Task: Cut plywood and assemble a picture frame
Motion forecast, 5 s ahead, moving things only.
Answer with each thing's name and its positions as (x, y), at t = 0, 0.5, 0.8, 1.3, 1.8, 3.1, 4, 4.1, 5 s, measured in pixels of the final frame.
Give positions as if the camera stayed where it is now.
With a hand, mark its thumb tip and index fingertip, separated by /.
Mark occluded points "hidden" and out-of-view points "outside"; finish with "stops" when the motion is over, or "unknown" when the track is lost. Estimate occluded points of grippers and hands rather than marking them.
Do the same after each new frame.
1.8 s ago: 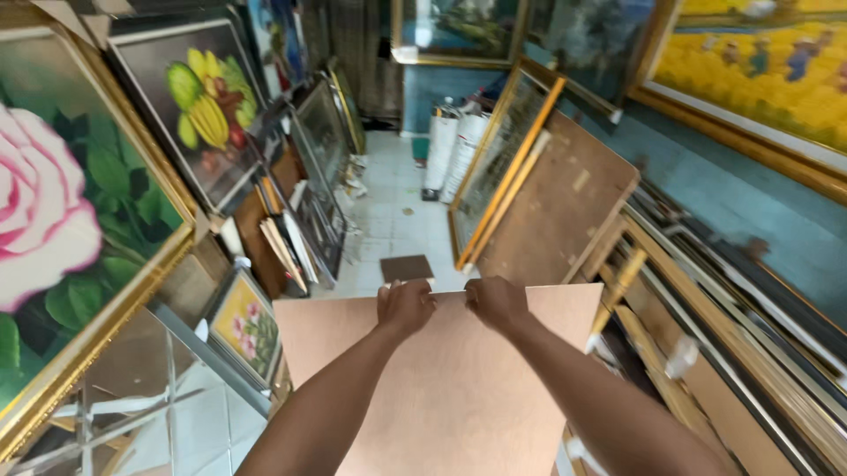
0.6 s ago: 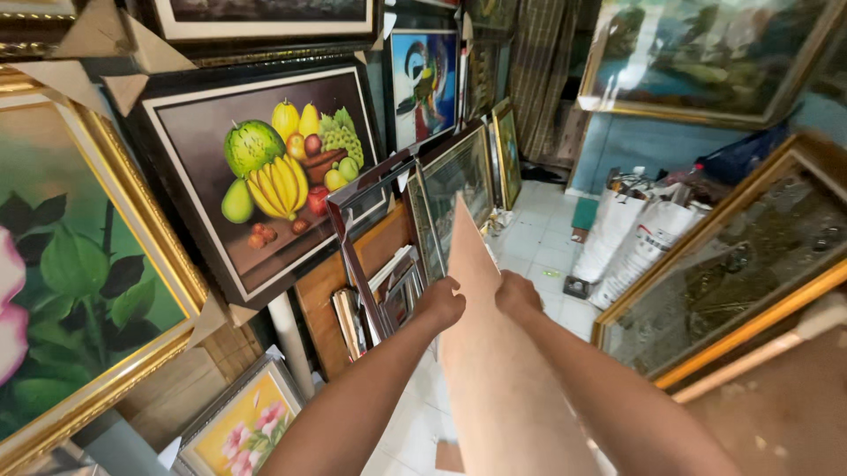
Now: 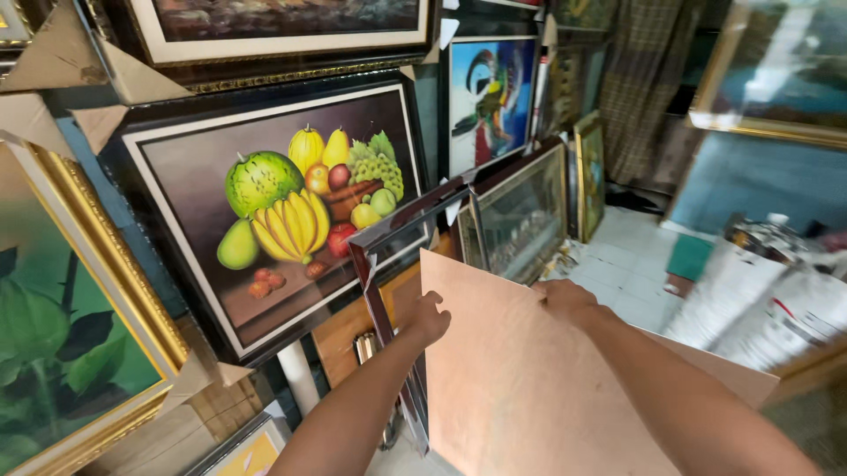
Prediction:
plywood backing sheet: (543, 390) (576, 299) (581, 266) (560, 217) (542, 213) (605, 232) (597, 230) (597, 229) (585, 234)
thin gray and gold picture frame: (421, 317) (421, 317) (421, 317) (428, 289) (416, 305) (478, 322) (467, 319) (467, 321) (421, 444)
left hand: (449, 316)/(443, 303) (497, 268)/(483, 260) (499, 234)/(484, 226) (475, 203)/(463, 197) (444, 224)/(431, 214) (523, 227)/(515, 223) (503, 218)/(494, 215) (504, 217)/(495, 215) (505, 261)/(485, 275)
right hand: (540, 306)/(528, 299) (561, 235)/(543, 230) (566, 215)/(553, 211) (552, 182)/(545, 184) (531, 186)/(525, 186) (588, 204)/(577, 207) (582, 203)/(575, 206) (583, 203)/(575, 206) (552, 206)/(537, 208)

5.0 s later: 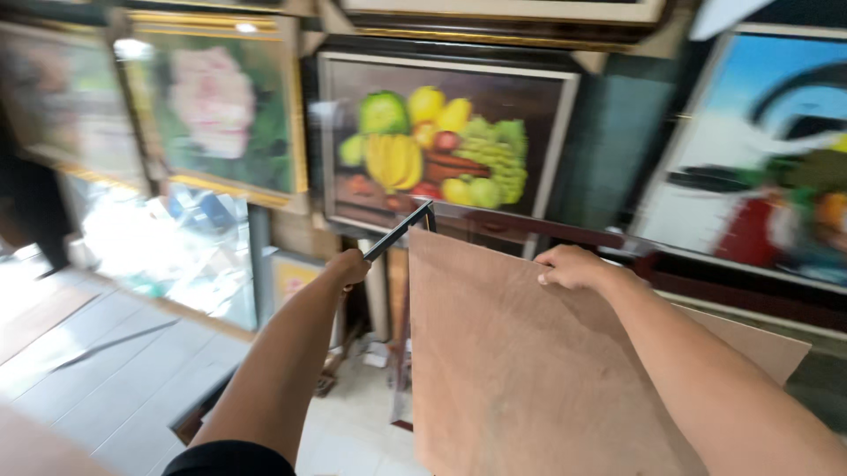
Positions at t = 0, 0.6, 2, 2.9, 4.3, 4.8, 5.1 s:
plywood backing sheet: (556, 377) (331, 331) (159, 348) (174, 358) (156, 376) (165, 374) (176, 369)
thin gray and gold picture frame: (324, 357) (248, 403) (198, 415) (204, 412) (175, 407) (162, 382) (172, 371)
left hand: (378, 266)/(371, 266) (206, 341)/(196, 333) (147, 406)/(138, 435) (143, 404)/(134, 429) (122, 387)/(113, 420) (93, 371)/(127, 394) (119, 333)/(128, 376)
right hand: (527, 289)/(524, 279) (300, 262)/(298, 248) (141, 311)/(128, 329) (148, 325)/(135, 341) (145, 367)/(136, 369) (155, 366)/(173, 370) (240, 341)/(224, 341)

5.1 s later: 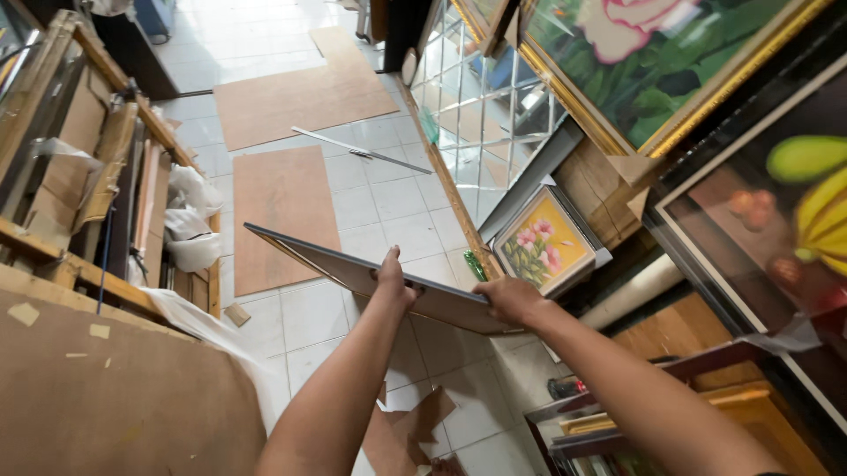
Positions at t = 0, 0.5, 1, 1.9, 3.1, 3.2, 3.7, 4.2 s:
plywood backing sheet: (417, 297) (419, 285) (431, 255) (398, 176) (307, 32) (305, 23) outside outside
thin gray and gold picture frame: (413, 297) (419, 285) (431, 255) (398, 176) (307, 32) (305, 23) outside outside
left hand: (398, 237)/(381, 267) (461, 291)/(467, 251) (451, 238)/(445, 232) (348, 128)/(345, 123) outside outside outside outside
right hand: (481, 316)/(467, 297) (489, 293)/(480, 282) (534, 265)/(530, 259) (510, 161)/(507, 160) outside outside outside outside

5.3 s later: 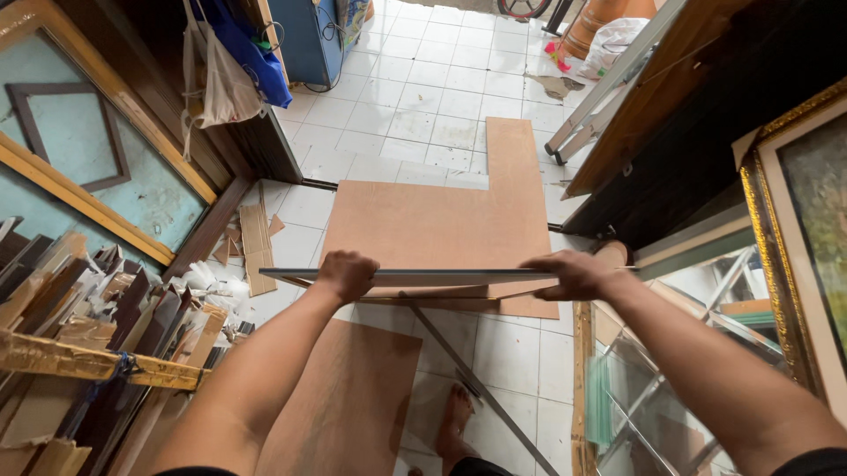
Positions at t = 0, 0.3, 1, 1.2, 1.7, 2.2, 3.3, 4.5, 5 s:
plywood backing sheet: (437, 284) (439, 317) (420, 349) (422, 355) (428, 348) (439, 355) (437, 356) (437, 370) (439, 379)
thin gray and gold picture frame: (437, 286) (439, 331) (422, 390) (426, 388) (434, 377) (442, 372) (438, 366) (437, 374) (439, 383)
left hand: (378, 285)/(373, 283) (370, 338)/(372, 338) (356, 425)/(383, 417) (361, 419)/(389, 406) (375, 417)/(400, 407) (365, 432)/(395, 423) (365, 431)/(402, 408) (410, 442)/(407, 452) (410, 442)/(413, 447)
right hand: (541, 297)/(528, 278) (490, 348)/(473, 348) (460, 432)/(458, 390) (466, 417)/(455, 408) (470, 386)/(451, 380) (499, 395)/(465, 391) (474, 412)/(453, 401) (580, 420)/(595, 434) (581, 446)/(601, 459)

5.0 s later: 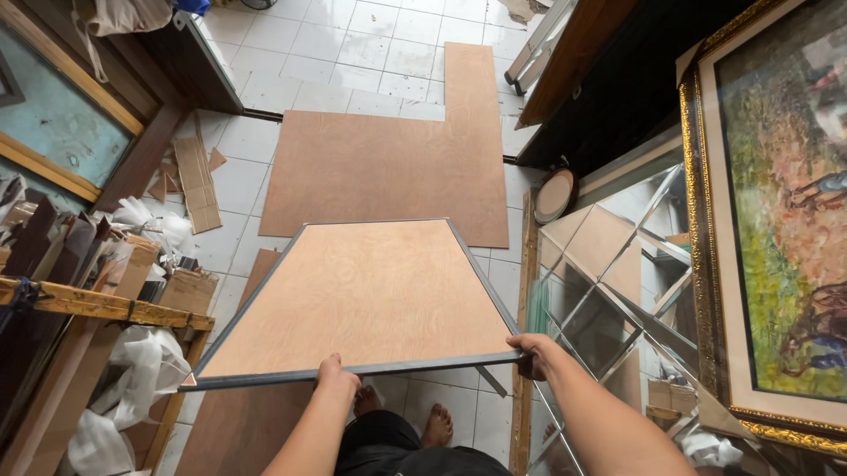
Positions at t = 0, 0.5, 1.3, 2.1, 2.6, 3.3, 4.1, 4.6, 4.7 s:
plywood backing sheet: (371, 294) (367, 299) (343, 307) (313, 298) (309, 254) (332, 126) outside outside outside
thin gray and gold picture frame: (371, 297) (367, 302) (344, 309) (313, 301) (309, 261) (332, 126) outside outside outside
left hand: (343, 352)/(347, 357) (342, 348)/(347, 366) (295, 340)/(296, 355) (178, 339)/(146, 358) (251, 282)/(251, 271) (272, 93)/(285, 89) outside outside outside
right hand: (504, 346)/(520, 356) (498, 354)/(501, 361) (332, 368)/(299, 353) (321, 362)/(295, 350) (325, 281)/(329, 273) (384, 102)/(387, 103) outside outside outside

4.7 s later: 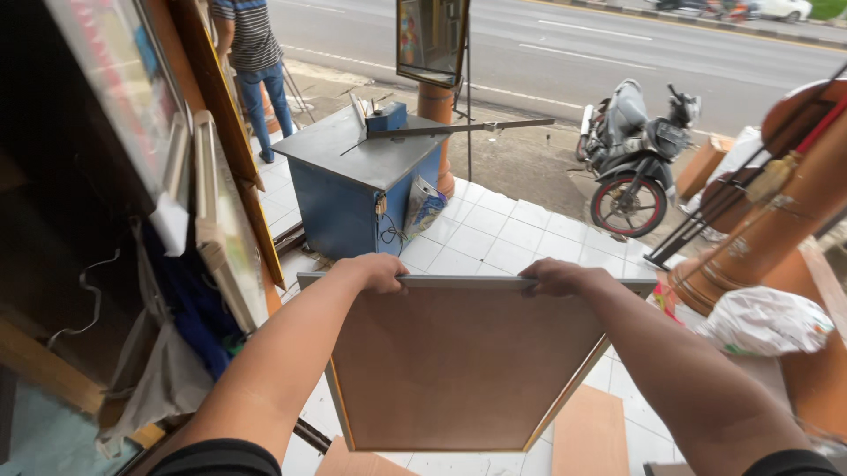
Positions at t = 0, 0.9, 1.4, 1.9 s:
plywood backing sheet: (457, 364) (466, 187) (463, 165) (451, 158)
thin gray and gold picture frame: (457, 364) (466, 187) (463, 165) (451, 158)
left hand: (407, 298)/(413, 295) (437, 157)/(437, 161) (436, 147)/(434, 150) (427, 138)/(422, 142)
right hand: (518, 302)/(513, 295) (492, 158)/(494, 157) (472, 139)/(467, 140) (449, 132)/(448, 131)

